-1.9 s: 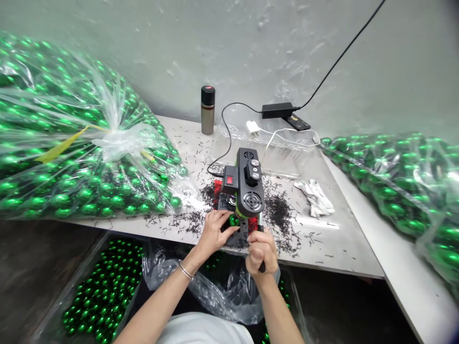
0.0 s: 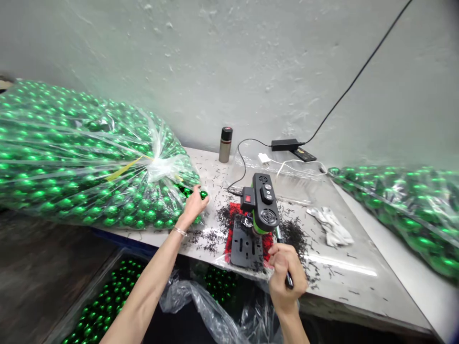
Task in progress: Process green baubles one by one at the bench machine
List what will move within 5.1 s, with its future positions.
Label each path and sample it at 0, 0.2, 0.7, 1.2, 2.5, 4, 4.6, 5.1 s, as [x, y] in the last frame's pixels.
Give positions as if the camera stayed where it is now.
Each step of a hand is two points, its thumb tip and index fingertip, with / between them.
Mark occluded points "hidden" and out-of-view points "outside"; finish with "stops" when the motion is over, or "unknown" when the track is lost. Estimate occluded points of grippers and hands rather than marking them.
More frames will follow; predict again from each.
green bauble: [203, 195] [206, 211] [234, 239] [246, 240] [249, 244] hidden hidden hidden
green bauble: hidden hidden hidden hidden hidden [207, 210] [225, 226] [241, 235]
left hand: [208, 197]/[203, 189] [210, 211]/[207, 206] [239, 240]/[238, 234] [248, 244]/[248, 233] [252, 247]/[251, 235] [207, 207]/[208, 206] [226, 225]/[227, 221] [244, 239]/[241, 229]

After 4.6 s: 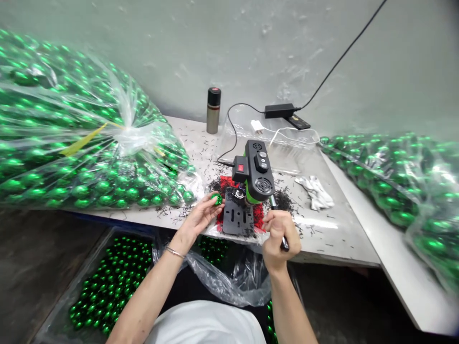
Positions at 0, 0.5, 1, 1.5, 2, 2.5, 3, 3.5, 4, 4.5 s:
black-handled machine lever: [280, 229] [286, 229] [286, 228] [270, 235] [266, 234] [283, 229] [280, 230] stops
green bauble: [217, 200] [234, 207] [239, 213] [242, 214] [241, 212] [232, 248] hidden hidden hidden hidden
green bauble: hidden hidden hidden hidden hidden hidden hidden [185, 170] [217, 203] [236, 209]
left hand: [218, 198]/[219, 194] [237, 210]/[233, 201] [243, 217]/[242, 207] [243, 218]/[243, 208] [242, 215]/[242, 207] [232, 242]/[229, 221] [194, 175]/[195, 163] [193, 168]/[189, 163] [215, 199]/[217, 202] [239, 211]/[235, 204]
right hand: [276, 221]/[265, 232] [279, 217]/[268, 229] [279, 217]/[270, 230] [267, 234]/[257, 238] [264, 230]/[256, 238] [275, 217]/[267, 228] [273, 221]/[266, 235] stops

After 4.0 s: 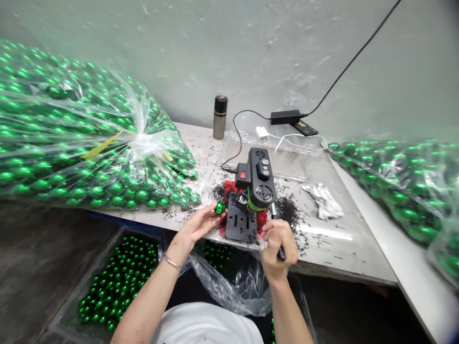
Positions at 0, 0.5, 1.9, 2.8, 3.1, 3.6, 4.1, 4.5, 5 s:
black-handled machine lever: [278, 241] [278, 240] [267, 241] [280, 239] [279, 241] [279, 239] [280, 241] [279, 242] [269, 241]
green bauble: [219, 207] [238, 214] [244, 220] hidden hidden hidden hidden hidden hidden
green bauble: hidden hidden hidden hidden hidden [200, 193] [241, 215] [243, 218] [244, 218]
left hand: [217, 203]/[219, 206] [241, 217]/[237, 209] [247, 223]/[244, 213] [196, 181]/[199, 180] [199, 182]/[204, 175] [199, 190]/[201, 192] [242, 218]/[241, 209] [247, 221]/[244, 213] [247, 222]/[244, 213]
right hand: [271, 230]/[263, 241] [271, 230]/[263, 242] [264, 240]/[256, 244] [273, 230]/[267, 243] [272, 231]/[265, 243] [272, 231]/[265, 242] [271, 230]/[263, 241] [272, 233]/[263, 242] [265, 241]/[255, 242]

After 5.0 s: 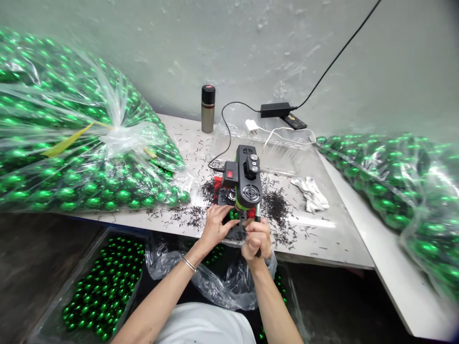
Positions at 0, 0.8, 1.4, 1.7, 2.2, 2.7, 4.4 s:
black-handled machine lever: [258, 238] [270, 236] [269, 237] [266, 237] [267, 238] [266, 239] hidden
green bauble: hidden hidden hidden [170, 168] [202, 203] [209, 211] [234, 217]
green bauble: hidden hidden hidden [165, 177] [193, 217] [198, 223] hidden
left hand: [237, 219]/[234, 209] [204, 213]/[204, 201] [179, 172]/[179, 166] [170, 164]/[175, 168] [202, 202]/[202, 199] [211, 210]/[212, 206] [235, 219]/[232, 208]
right hand: [254, 238]/[244, 239] [264, 225]/[254, 236] [263, 228]/[252, 237] [261, 228]/[252, 239] stops

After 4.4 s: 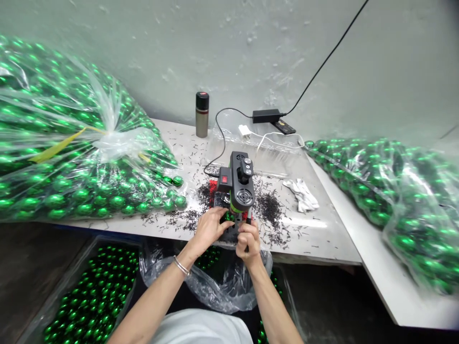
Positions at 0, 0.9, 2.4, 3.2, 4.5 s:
black-handled machine lever: hidden [262, 236] [259, 239] [253, 239] [262, 235]
green bauble: hidden [203, 267] [229, 216] [230, 216] hidden
left hand: [231, 220]/[228, 209] [210, 253]/[211, 253] [231, 219]/[230, 211] [234, 219]/[231, 209] [184, 176]/[183, 173]

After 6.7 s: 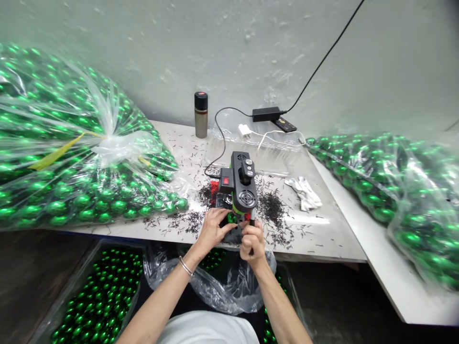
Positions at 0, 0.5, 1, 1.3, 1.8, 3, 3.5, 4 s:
black-handled machine lever: [265, 241] [275, 238] [269, 239] [269, 239] [267, 241] [269, 241] [259, 244] [254, 242]
green bauble: [232, 219] [232, 246] hidden hidden hidden hidden hidden hidden
green bauble: hidden hidden hidden hidden [174, 177] [231, 219] stops
left hand: [236, 223]/[232, 213] [233, 252]/[233, 234] [181, 197]/[187, 196] [172, 180]/[172, 170] [175, 173]/[179, 177] [232, 223]/[231, 211] stops

